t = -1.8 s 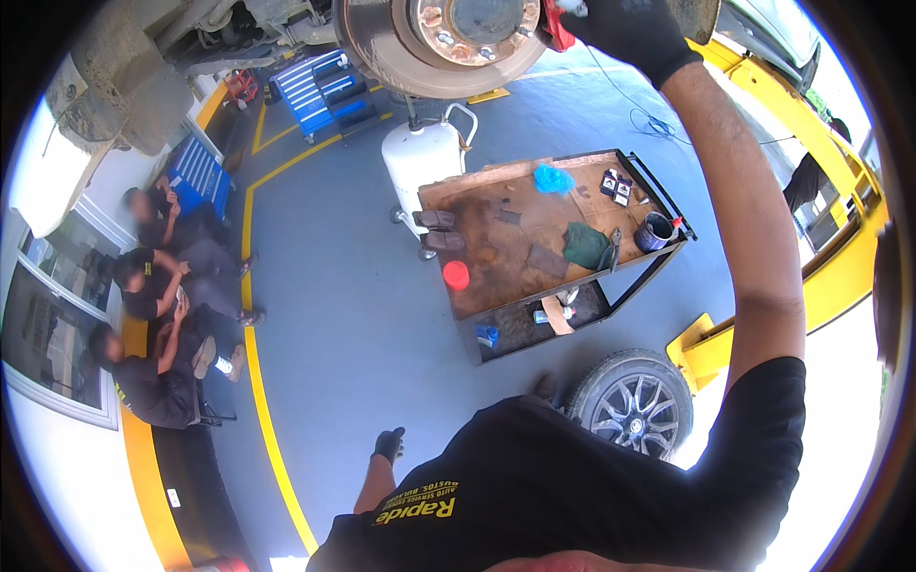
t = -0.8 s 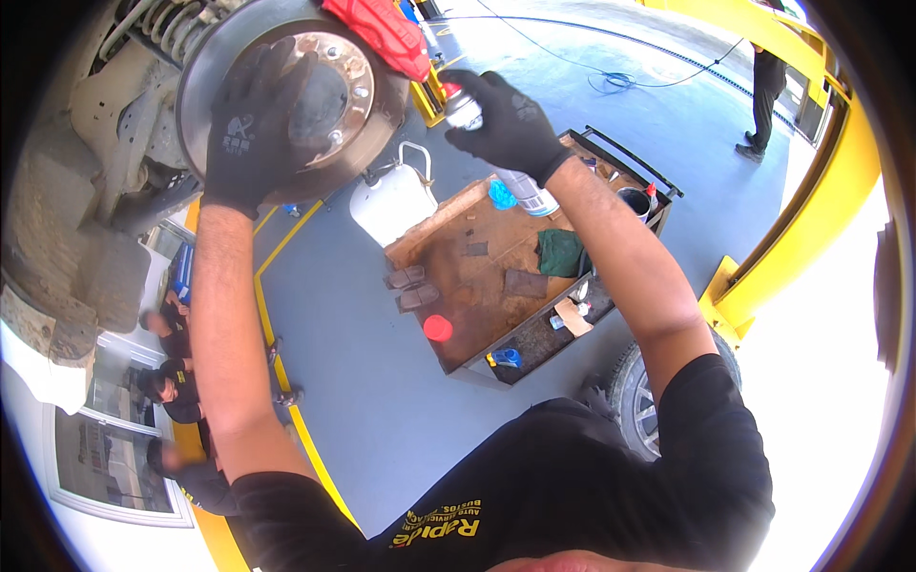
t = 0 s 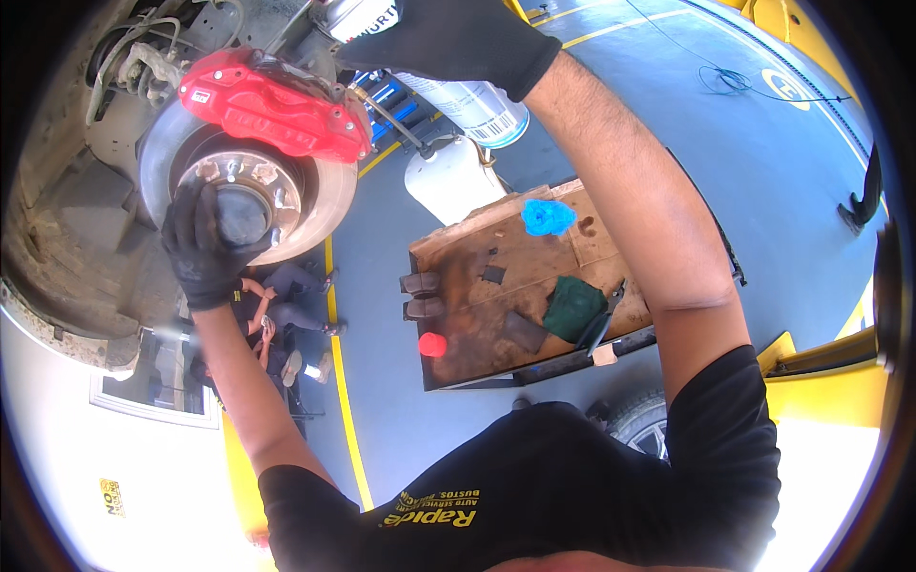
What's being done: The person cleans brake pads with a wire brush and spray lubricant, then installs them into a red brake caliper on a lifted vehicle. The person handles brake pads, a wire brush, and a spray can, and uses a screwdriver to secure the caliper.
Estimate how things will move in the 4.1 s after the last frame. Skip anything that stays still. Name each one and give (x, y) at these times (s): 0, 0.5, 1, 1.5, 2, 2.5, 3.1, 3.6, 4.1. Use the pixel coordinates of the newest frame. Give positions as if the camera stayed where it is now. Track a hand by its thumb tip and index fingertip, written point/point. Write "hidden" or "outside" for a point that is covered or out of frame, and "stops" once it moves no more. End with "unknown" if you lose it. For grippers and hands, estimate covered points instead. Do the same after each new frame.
aerosol spray can with red nozzle: (437, 79) (469, 71) (457, 75) (451, 81) (384, 70) (217, 176) (350, 279) (324, 312) (546, 384)
brake rotor with studded hub: (243, 189) (238, 197) (241, 198) (245, 196) (243, 189) (260, 176) (294, 231) stops
left hand: (267, 224)/(208, 184) (270, 195)/(194, 231) (260, 216)/(182, 219) (229, 185)/(197, 172) (235, 171)/(202, 169) (209, 184)/(188, 204) (340, 355)/(329, 354) (385, 383)/(380, 382) (410, 405)/(407, 402)
right hand: (347, 47)/outside (386, 59)/outside (378, 67)/(326, 15) (408, 100)/(353, 43) (324, 22)/outside (240, 110)/(166, 87) (329, 279)/(291, 275) (333, 256)/(275, 223) (530, 368)/(546, 341)

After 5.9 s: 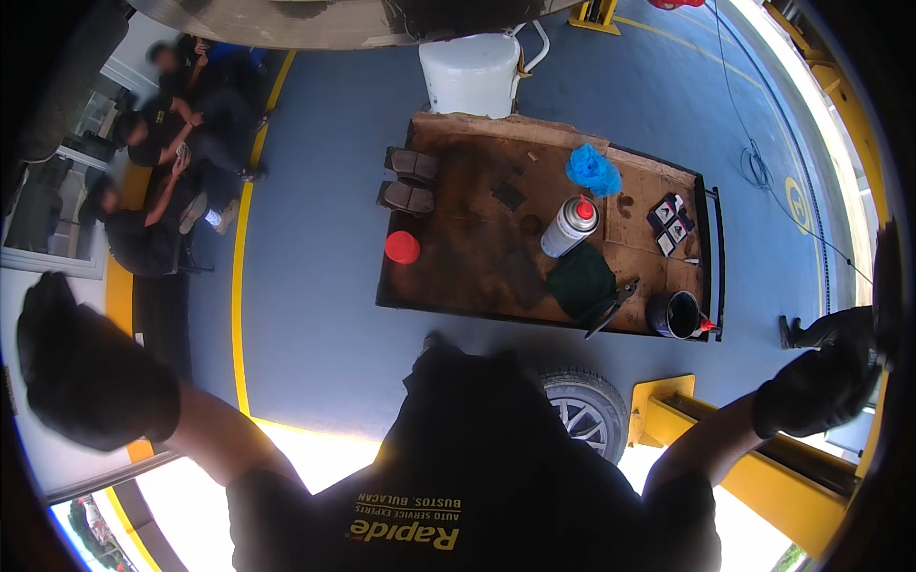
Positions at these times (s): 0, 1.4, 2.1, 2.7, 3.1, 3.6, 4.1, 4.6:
brake pad: (412, 164) (625, 219) outside outside outside outside stops
brake rotor with studded hub: (358, 17) (358, 17) outside outside outside hidden hidden hidden
left hand: (85, 330)/(82, 301) (608, 233)/(635, 146) unknown
right hand: (841, 368)/(858, 338) (669, 218)/(684, 190) unknown

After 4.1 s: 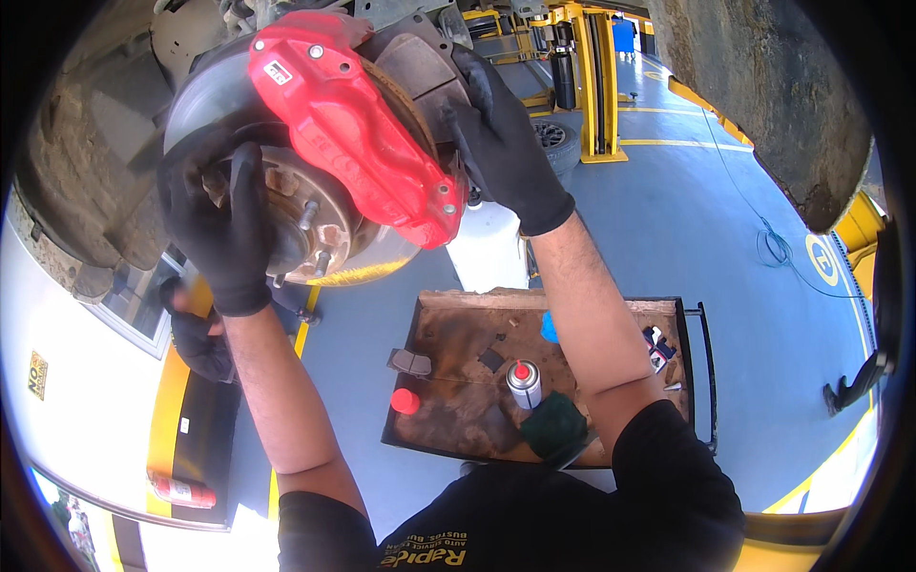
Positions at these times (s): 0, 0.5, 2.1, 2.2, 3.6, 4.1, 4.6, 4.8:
brake pad: (425, 79) (430, 86) (420, 88) (417, 88) (430, 86) (435, 80) (424, 88) (454, 89)
left hand: (238, 148)/(226, 131) (397, 26)/(410, 14) (409, 26)/(439, 32) (413, 27)/(443, 33) (399, 24)/(435, 24) (402, 16)/(432, 17) (392, 26)/(418, 27) (401, 30)/(434, 29)
right hand: (450, 97)/(446, 52) (536, 122)/(537, 84) (456, 54)/(428, 37) (466, 63)/(444, 41) (482, 130)/(484, 104) (465, 126)/(479, 98) (481, 119)/(471, 103) (489, 125)/(479, 106)

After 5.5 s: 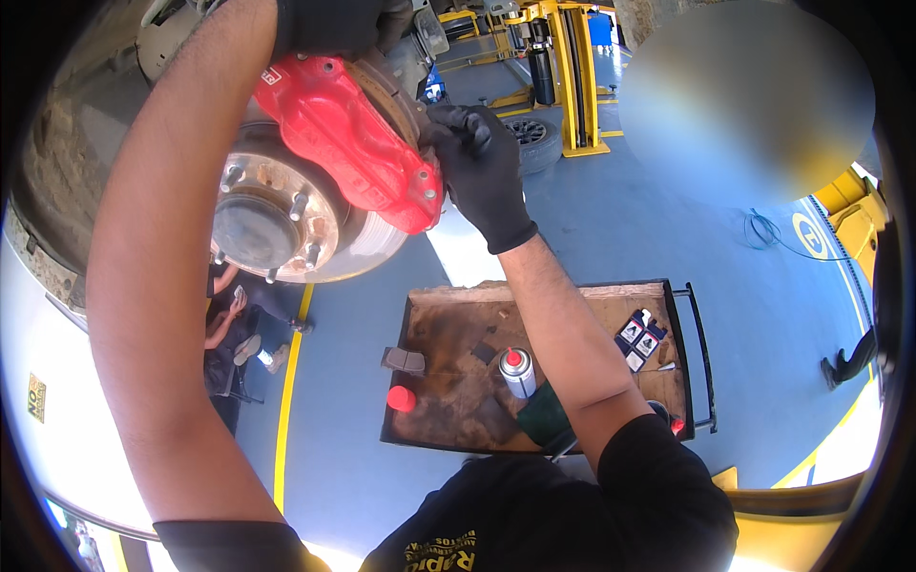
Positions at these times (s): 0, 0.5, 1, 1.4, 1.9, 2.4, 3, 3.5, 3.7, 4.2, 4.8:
left hand: (370, 47)/(384, 41) (378, 48)/(387, 43) outside (192, 216)/(200, 181) (307, 367)/(305, 352) (335, 390)/(334, 381) (359, 373)/(361, 362) (334, 385)/(333, 376) (343, 387)/(341, 377) (344, 385)/(344, 372) (398, 369)/(391, 363)
right hand: (446, 133)/(441, 119) (448, 132)/(443, 116) (476, 88)/(475, 65) (402, 66)/(395, 15) outside (474, 29)/(430, 5) outside (383, 73)/(387, 59) (374, 71)/(378, 45) (412, 66)/(408, 49) (512, 425)/(508, 416)

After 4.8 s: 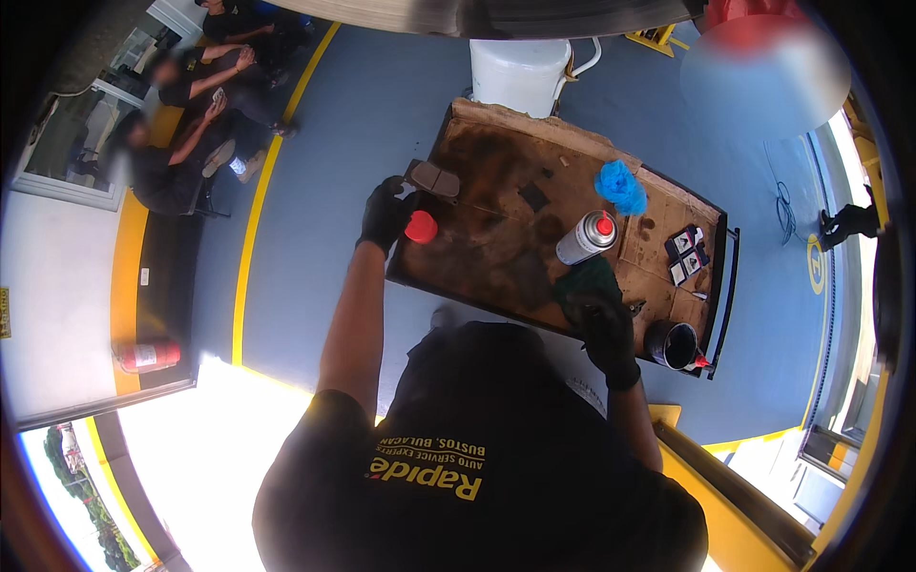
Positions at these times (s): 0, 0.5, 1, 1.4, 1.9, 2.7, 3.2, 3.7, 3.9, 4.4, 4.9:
brake pad: (434, 179) (443, 180) (475, 220) (529, 254) (760, 203) hidden hidden hidden hidden hidden hidden
brake rotor with studded hub: (472, 14) (472, 14) (472, 14) (472, 14) (472, 14) outside outside outside outside hidden hidden
left hand: (408, 193)/(397, 183) (427, 170)/(425, 165) (441, 219)/(450, 214) (508, 239)/(516, 243) (577, 167)/(587, 119) unknown
right hand: (574, 308)/(573, 296) (491, 315)/(494, 305) (480, 281)/(487, 257) (541, 276)/(546, 260) (760, 227)/(766, 208) unknown

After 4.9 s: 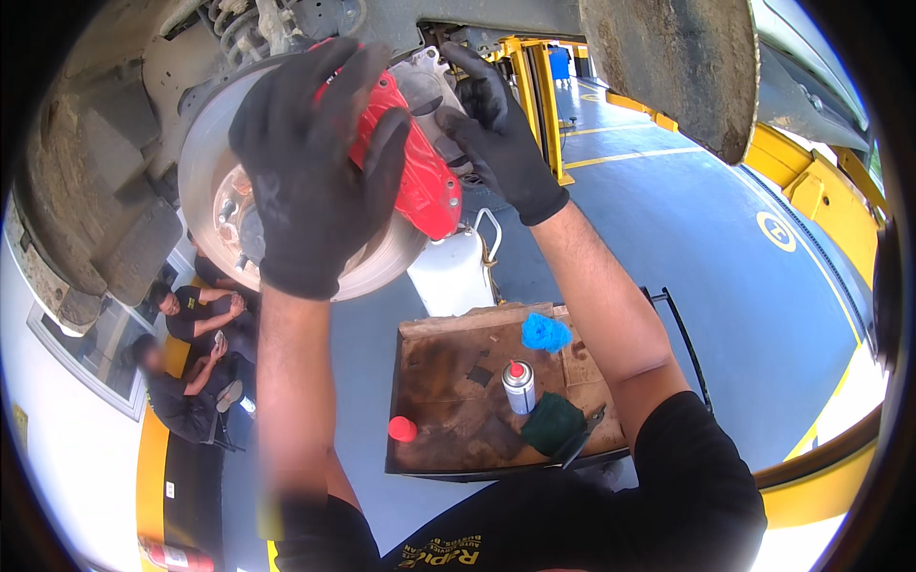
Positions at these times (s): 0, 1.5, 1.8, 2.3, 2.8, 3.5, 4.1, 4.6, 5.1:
brake pad: (432, 103) (437, 137) (435, 135) (438, 135) (435, 136) (426, 123) stops
left hand: (387, 113)/(376, 52) (430, 51)/(404, 64) (434, 51)/(407, 70) (441, 61)/(414, 78) (423, 48)/(387, 64) (390, 67)/(411, 55) (389, 64)/(433, 52) (383, 64)/(402, 48) (382, 65)/(420, 51)
right hand: (436, 117)/(441, 54) (467, 142)/(440, 136) (466, 147)/(447, 141) (473, 145)/(445, 144) (474, 142)/(442, 138) (460, 150)/(454, 146) (459, 167)/(461, 163) (463, 161)/(465, 156) (457, 169)/(458, 163)

